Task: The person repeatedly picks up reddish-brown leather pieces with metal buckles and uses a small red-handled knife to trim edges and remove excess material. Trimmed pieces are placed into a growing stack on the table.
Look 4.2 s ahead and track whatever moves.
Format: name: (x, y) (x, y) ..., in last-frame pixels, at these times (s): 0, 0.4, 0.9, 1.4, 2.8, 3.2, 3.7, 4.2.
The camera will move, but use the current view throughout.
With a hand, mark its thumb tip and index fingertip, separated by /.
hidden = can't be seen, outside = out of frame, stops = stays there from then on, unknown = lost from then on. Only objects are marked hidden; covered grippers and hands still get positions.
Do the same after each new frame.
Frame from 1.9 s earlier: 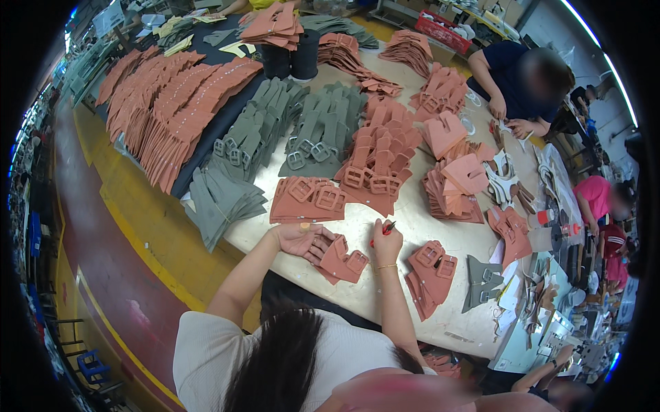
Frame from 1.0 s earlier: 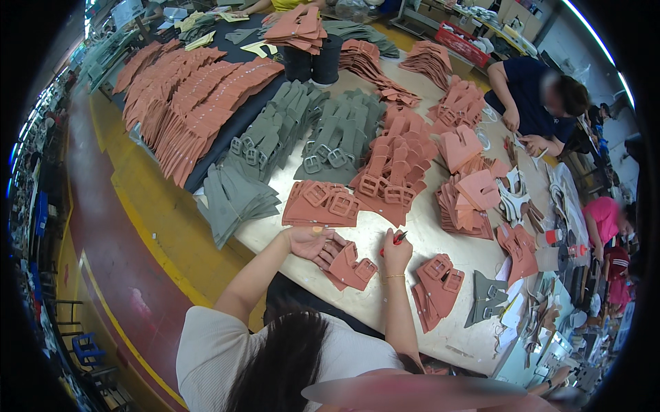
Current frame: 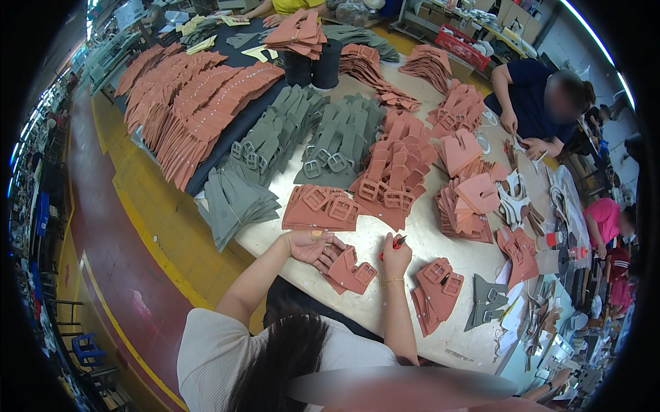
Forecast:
red-handled thread snips: (398, 242) (398, 242) (396, 243) (385, 245) (394, 246) (398, 249) stops
left hand: (332, 234)/(344, 250) (332, 234)/(344, 250) (331, 234)/(343, 251) (325, 233)/(337, 254) (334, 243)/(343, 258) (336, 247)/(344, 262) stops

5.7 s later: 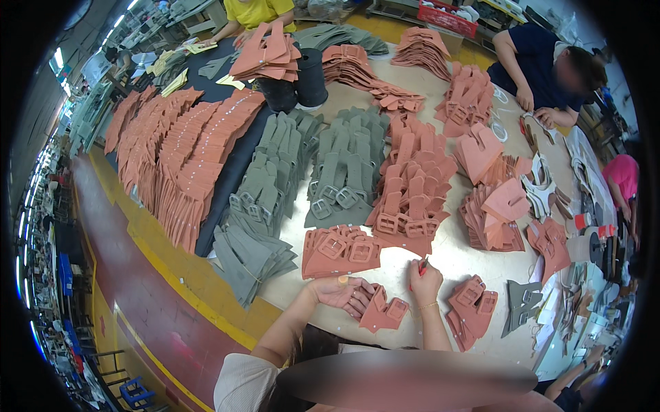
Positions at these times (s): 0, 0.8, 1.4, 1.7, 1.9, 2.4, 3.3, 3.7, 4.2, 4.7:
red-handled thread snips: (422, 267) (422, 266) (422, 266) (423, 267) (423, 268) (422, 267) (421, 262) (418, 304) (408, 320) (410, 322)
left hand: (360, 280)/(373, 293) (359, 280)/(372, 293) (360, 280)/(372, 293) (361, 281)/(372, 294) (360, 281)/(372, 295) (361, 281)/(372, 295) (363, 280)/(372, 293) (379, 296)/(371, 290) (374, 299)/(375, 278) (379, 308)/(385, 290)
right hand: (414, 260)/(418, 271) (413, 261)/(417, 270) (413, 261)/(417, 270) (413, 262)/(418, 271) (414, 262)/(418, 272) (414, 262)/(418, 271) (410, 259)/(416, 267) (405, 296)/(410, 307) (396, 320)/(408, 315) (401, 322)/(408, 313)

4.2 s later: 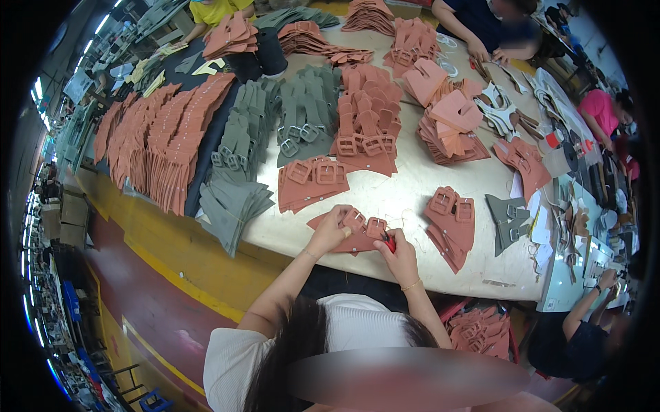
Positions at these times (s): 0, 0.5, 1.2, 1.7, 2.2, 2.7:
red-handled thread snips: (389, 241) (391, 243) (397, 241) (398, 238) (400, 233) (411, 231)
reddish-brown leather piece with two buckles: (358, 237) (361, 241) (369, 245) (371, 242) (374, 239) (378, 234)
left hand: (352, 228)/(351, 209) (358, 233)/(360, 215) (371, 240)/(371, 212) (372, 234)/(369, 205) stops
right hand: (376, 241)/(388, 238) (380, 242)/(387, 235) (388, 242)/(397, 237) (388, 235)/(395, 231) (388, 231)/(397, 226) (401, 221)/(399, 225)

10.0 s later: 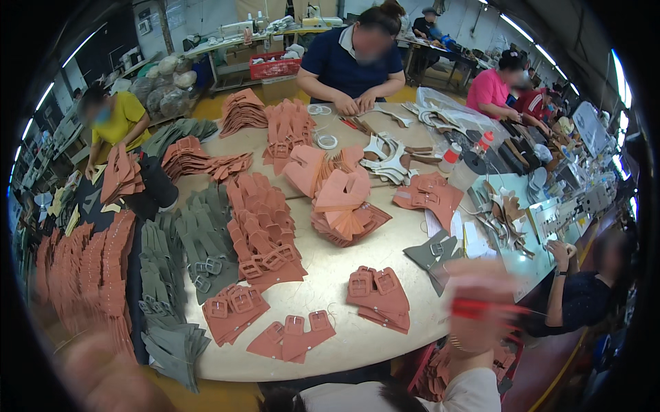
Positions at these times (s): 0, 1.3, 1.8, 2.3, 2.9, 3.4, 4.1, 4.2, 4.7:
red-handled thread snips: (483, 308) (319, 354) (324, 342) (336, 329) (340, 311) (321, 304) (313, 312) stops
reddish-brown leather piece with two buckles: (305, 338) (311, 330) (315, 327) (313, 334) (305, 331) (302, 324) (307, 328) stops
left hand: (108, 360)/(125, 287) (310, 343)/(292, 322) (307, 332)/(301, 327) (309, 334)/(298, 307) (303, 331)/(290, 300) (296, 326)/(281, 286) (299, 331)/(293, 293) (301, 330)/(294, 293) (306, 331)/(297, 293)
right hand: (468, 318)/(461, 301) (322, 357)/(304, 347) (315, 353)/(310, 337) (322, 346)/(322, 314) (330, 320)/(333, 300) (321, 312)/(316, 292) (317, 318)/(309, 300) stops

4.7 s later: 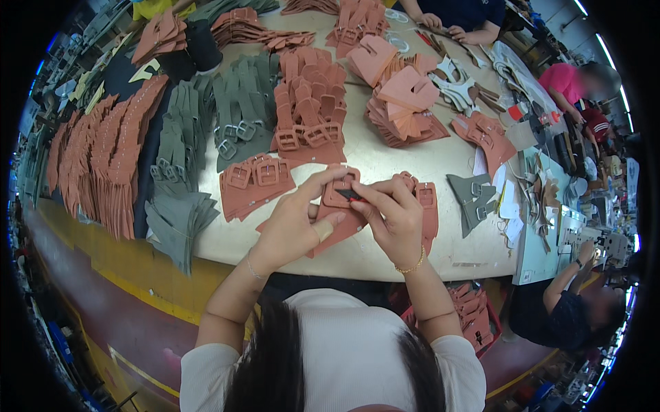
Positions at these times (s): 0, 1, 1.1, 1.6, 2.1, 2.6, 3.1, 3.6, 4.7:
red-handled thread snips: (356, 196) (381, 185) (388, 184) (375, 191) (356, 197) (356, 196) (373, 195) (366, 212) (373, 213)
reddish-brown leather piece with two buckles: (338, 218) (331, 213) (320, 198) (291, 183) (293, 194) (290, 192) (295, 186) (289, 191) (329, 216)
left hand: (340, 217)/(344, 170) (293, 197)/(300, 152) (247, 180)/(304, 159) (318, 194)/(320, 180) (331, 203)/(318, 176) (334, 202)/(334, 194) (312, 187)/(320, 174) (309, 196)/(319, 196) (331, 225)/(331, 215)
right hand: (357, 203)/(359, 183) (372, 182)/(357, 172) (366, 186)/(359, 169) (357, 196)/(371, 175) (350, 203)/(362, 189) (349, 204)/(360, 190) (349, 198)/(363, 190) (340, 208)/(346, 211) (346, 215)/(350, 206)

